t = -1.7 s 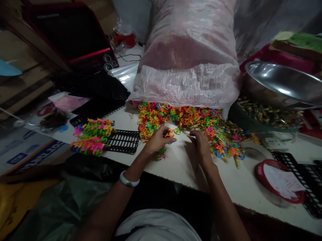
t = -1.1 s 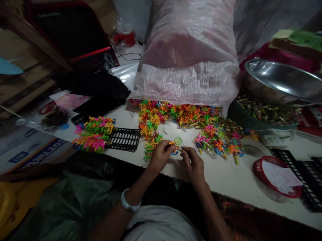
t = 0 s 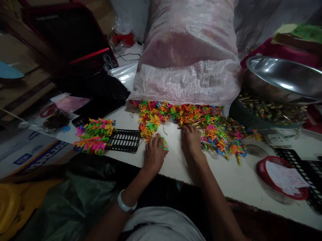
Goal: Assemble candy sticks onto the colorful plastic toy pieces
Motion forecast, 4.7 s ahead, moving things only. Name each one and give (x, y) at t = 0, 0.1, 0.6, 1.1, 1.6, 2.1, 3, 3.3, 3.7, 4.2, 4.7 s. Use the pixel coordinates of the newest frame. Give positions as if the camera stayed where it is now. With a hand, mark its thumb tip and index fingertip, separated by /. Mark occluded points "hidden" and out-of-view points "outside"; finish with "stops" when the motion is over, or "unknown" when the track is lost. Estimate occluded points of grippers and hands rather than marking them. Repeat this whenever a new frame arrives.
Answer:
green toy bicycle: (163, 142) (163, 142) (165, 136) (177, 143) (175, 148) (176, 148) (201, 142) hidden hidden hidden hidden
wrapped candy stick: hidden hidden (178, 141) (180, 146) (179, 153) (178, 155) hidden hidden hidden hidden hidden
left hand: (166, 150)/(164, 139) (167, 148)/(165, 141) (167, 140)/(166, 137) (178, 155)/(176, 143) (173, 148)/(172, 148) (174, 149)/(173, 151) (171, 144)/(171, 137) (164, 140)/(163, 137) (173, 150)/(170, 141) (168, 149)/(170, 141) (171, 145)/(171, 146)
right hand: (186, 133)/(184, 127) (183, 132)/(181, 127) (180, 145)/(178, 140) (179, 149)/(176, 147) (179, 157)/(177, 153) (180, 158)/(176, 157) (202, 151)/(200, 146) (187, 142)/(185, 134) (187, 138)/(185, 132) (200, 130)/(198, 128) (197, 131)/(195, 128)

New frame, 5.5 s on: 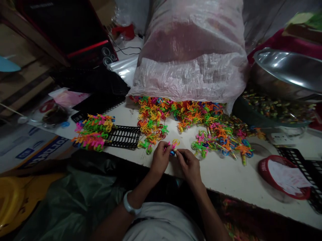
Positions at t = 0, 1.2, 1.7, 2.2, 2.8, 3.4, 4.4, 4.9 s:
left hand: (171, 145)/(170, 147) (166, 140)/(167, 132) (164, 140)/(167, 136) (168, 147)/(173, 139) (175, 150)/(182, 141) (178, 150)/(182, 139) (184, 152)/(181, 137) (186, 155)/(191, 143)
right hand: (178, 153)/(175, 152) (206, 129)/(203, 123) unknown

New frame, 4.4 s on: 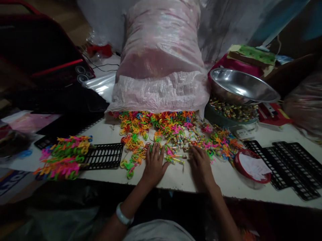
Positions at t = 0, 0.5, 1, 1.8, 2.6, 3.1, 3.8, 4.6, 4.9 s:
pink toy bicycle with green wheels: hidden hidden hidden (163, 156) (163, 156) (161, 153) (160, 159) (161, 164) (162, 164)
bunch of wrapped candy sticks: (185, 155) (185, 155) (179, 161) (168, 183) (181, 168) (175, 170) (168, 172) (166, 177) (166, 176)
left hand: (169, 161)/(164, 147) (170, 163)/(173, 151) (164, 161)/(167, 150) (174, 166)/(175, 166) (175, 172)/(177, 164) (161, 158)/(163, 154) (156, 156)/(159, 158) (160, 165)/(162, 167) (160, 165)/(162, 167)
right hand: (191, 156)/(190, 146) (182, 159)/(181, 150) (184, 162)/(183, 158) (175, 174)/(167, 165) (178, 162)/(169, 161) unknown

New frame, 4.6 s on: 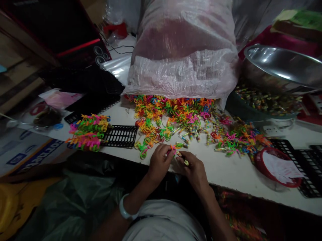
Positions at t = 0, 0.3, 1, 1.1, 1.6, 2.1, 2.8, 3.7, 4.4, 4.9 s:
pink toy bicycle with green wheels: (175, 149) (175, 149) (181, 155) (200, 144) hidden hidden hidden hidden hidden hidden
green toy bicycle: hidden hidden hidden hidden (168, 134) (168, 134) (162, 135) (170, 143) hidden hidden
green toy bicycle with red wheels: hidden hidden hidden hidden hidden hidden hidden (160, 135) (161, 136) (162, 127)
bunch of wrapped candy sticks: (184, 160) (184, 160) (194, 162) (212, 157) (183, 151) (180, 143) (169, 139) (178, 155) (184, 148) (187, 143)
left hand: (173, 151)/(174, 152) (173, 150)/(174, 152) (176, 152)/(177, 153) (172, 146)/(173, 143) (166, 134)/(167, 132) (167, 134)/(168, 130) (159, 137)/(162, 136) (166, 145)/(168, 147) (160, 132)/(161, 128) (160, 125)/(161, 122)
right hand: (179, 158)/(176, 153) (179, 158)/(178, 154) (189, 158)/(188, 158) (203, 152)/(202, 149) (178, 150)/(179, 148) (177, 141)/(177, 137) (169, 140)/(168, 134) (174, 150)/(172, 146) (199, 140)/(198, 132) (183, 143)/(183, 136)

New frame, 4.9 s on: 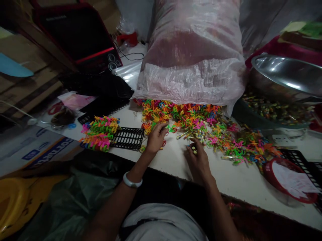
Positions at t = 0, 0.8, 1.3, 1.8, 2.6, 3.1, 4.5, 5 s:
green toy bicycle with red wheels: (170, 131) (177, 150) (177, 149) (193, 150) hidden hidden hidden hidden
orange toy bicycle: hidden (157, 145) (157, 145) (157, 145) (162, 147) (164, 150) (175, 150) (176, 154)
bunch of wrapped candy sticks: (194, 149) (198, 160) (196, 161) (215, 158) (178, 150) hidden (178, 156) hidden
left hand: (167, 129)/(168, 126) (179, 150)/(178, 149) (177, 151)/(176, 152) (177, 150)/(177, 146) (163, 148)/(162, 140) (164, 152)/(164, 152) (171, 153)/(173, 153) (171, 155)/(173, 157)
right hand: (189, 148)/(190, 141) (188, 154)/(188, 151) (187, 154)/(188, 153) (205, 152)/(205, 150) (176, 149)/(173, 147) (170, 156)/(168, 154) (178, 157)/(176, 156) (179, 159)/(177, 159)

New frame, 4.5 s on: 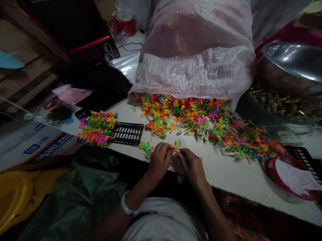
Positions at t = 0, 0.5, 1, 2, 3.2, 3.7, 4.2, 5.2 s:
orange toy bicycle: (175, 147) (176, 150) (216, 136) hidden hidden hidden hidden hidden
green-wheeled toy bicycle: (146, 149) (146, 149) (153, 151) (164, 156) (176, 152) (203, 144) hidden hidden
yellow toy bicycle: hidden hidden hidden hidden (171, 131) (171, 131) (171, 131) (164, 136)
left hand: (171, 149)/(173, 149) (171, 151)/(173, 153) (159, 139)/(160, 134) (163, 154)/(169, 146) (174, 153)/(175, 154) (181, 146)/(181, 144) (162, 147)/(167, 138) (161, 134)/(165, 131)
right hand: (178, 153)/(176, 152) (179, 155)/(177, 155) (214, 146)/(219, 137) (175, 152)/(172, 145) (178, 159)/(174, 154) (206, 152)/(206, 147) (182, 140)/(177, 133) (169, 138)/(167, 130)

